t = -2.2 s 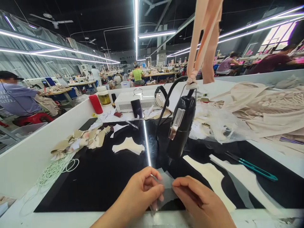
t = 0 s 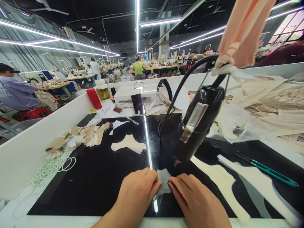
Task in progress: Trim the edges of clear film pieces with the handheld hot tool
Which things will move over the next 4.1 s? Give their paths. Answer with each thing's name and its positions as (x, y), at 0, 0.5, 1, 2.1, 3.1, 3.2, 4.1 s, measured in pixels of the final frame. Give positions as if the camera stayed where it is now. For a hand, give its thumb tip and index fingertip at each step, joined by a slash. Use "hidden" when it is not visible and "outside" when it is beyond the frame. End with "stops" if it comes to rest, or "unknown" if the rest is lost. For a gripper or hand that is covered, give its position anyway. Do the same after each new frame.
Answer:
black handheld hot tool: (199, 124) (199, 124) (199, 124) (197, 124) (202, 136) (202, 137) (193, 136)
clear film piece: (164, 181) (164, 180) (166, 176) (174, 189) stops
left hand: (155, 179)/(153, 186) (159, 177)/(158, 184) (170, 190)/(169, 184) (185, 208)/(172, 195) (185, 209)/(172, 194) stops

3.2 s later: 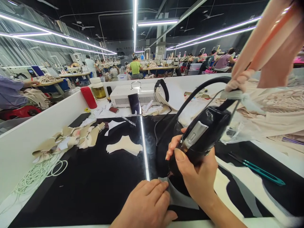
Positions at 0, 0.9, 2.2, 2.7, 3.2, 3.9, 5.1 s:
black handheld hot tool: (200, 139) (191, 139) (266, 162) (264, 163) (258, 161) (259, 160) (256, 162)
clear film piece: (173, 193) (172, 192) (173, 192) (174, 192) (165, 187) stops
left hand: (180, 211)/(169, 196) (180, 212)/(169, 195) (178, 214)/(173, 193) (181, 216)/(175, 196) outside/(193, 198) (202, 227)/(191, 196) outside/(193, 199)
right hand: (171, 145)/(182, 136) (164, 147)/(174, 137) (213, 167)/(222, 158) (211, 165)/(221, 154) (205, 163)/(218, 155) (207, 162)/(220, 155) (204, 163)/(217, 159)

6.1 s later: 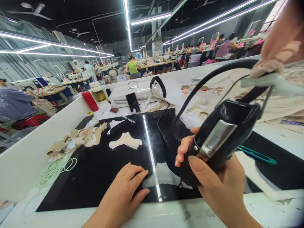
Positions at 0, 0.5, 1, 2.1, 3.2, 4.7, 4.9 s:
black handheld hot tool: (219, 141) (169, 140) (168, 141) (164, 142) (166, 143) (181, 128) (181, 129)
clear film piece: (161, 175) (150, 182) (154, 185) (152, 188) (151, 188) (165, 178) (165, 178)
left hand: (146, 185)/(149, 173) (146, 186)/(148, 185) (150, 188)/(151, 186) (146, 200)/(149, 193) (143, 195)/(148, 188) (163, 207)/(166, 166) (163, 209)/(167, 165)
right hand: (186, 153)/(190, 144) (143, 153)/(153, 143) (141, 157)/(152, 143) (137, 156)/(147, 148) (140, 160)/(149, 146) (157, 139)/(168, 126) (157, 140)/(169, 126)

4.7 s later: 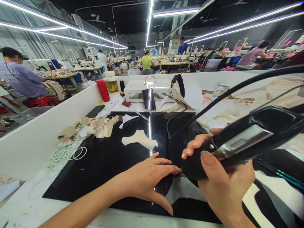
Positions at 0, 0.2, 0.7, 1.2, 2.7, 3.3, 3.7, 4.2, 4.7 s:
black handheld hot tool: (242, 142) (242, 142) (246, 148) (253, 160) (269, 151) (243, 140) (238, 141) (244, 152) (262, 163)
clear film piece: (183, 189) (183, 189) (183, 191) (176, 194) (169, 173) (172, 179) stops
left hand: (180, 223)/(184, 175) (180, 224)/(185, 175) outside/(184, 175) (178, 226)/(184, 176) (151, 156)/(156, 158) (183, 211)/(178, 170) (182, 210)/(178, 171) stops
right hand: (198, 148)/(212, 134) (199, 149)/(212, 133) (200, 152)/(211, 137) (204, 167)/(211, 145) (216, 151)/(229, 136) (200, 143)/(215, 132) (197, 142)/(211, 135) (204, 153)/(215, 141) (213, 164)/(219, 145)

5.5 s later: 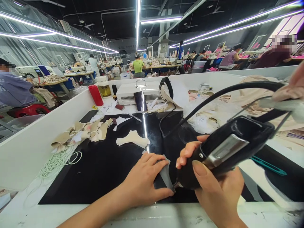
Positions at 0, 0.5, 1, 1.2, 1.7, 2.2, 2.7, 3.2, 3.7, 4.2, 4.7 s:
black handheld hot tool: (227, 151) (238, 140) (224, 148) (229, 149) (226, 141) (224, 147) (217, 155) (245, 145) (233, 146) (251, 142) (247, 142)
clear film piece: (165, 173) (169, 171) (170, 178) (170, 177) (173, 174) (170, 177) (167, 180) (172, 180) (173, 179) (174, 179) (172, 178)
left hand: (174, 199)/(171, 166) (161, 177)/(165, 180) (167, 190)/(174, 184) (168, 191)/(175, 184) (167, 198)/(176, 185) (167, 200)/(176, 185) (166, 200)/(175, 186) (174, 208)/(179, 184) (173, 208)/(179, 185) (171, 206)/(179, 186) (166, 187)/(173, 176)
right hand: (191, 157)/(199, 142) (203, 144)/(215, 134) (188, 155)/(199, 139) (190, 157)/(201, 140) (194, 144)/(205, 132) (188, 153)/(198, 140) (185, 162)/(190, 150) (206, 147)/(216, 134) (200, 148)/(208, 139) (212, 143)/(224, 136) (208, 143)/(220, 137)

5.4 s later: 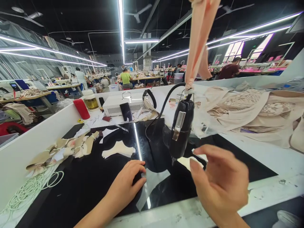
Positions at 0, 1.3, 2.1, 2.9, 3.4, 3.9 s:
clear film piece: (152, 182) (130, 164) (121, 149) (123, 151) (119, 151) (119, 151)
left hand: (142, 178)/(146, 175) (131, 163)/(133, 153) (124, 146)/(122, 141) (120, 145)/(125, 142) (162, 190)/(163, 184) (189, 194)/(192, 194)
right hand: (188, 156)/(200, 150) (140, 165)/(136, 168) (129, 148)/(128, 152) unknown

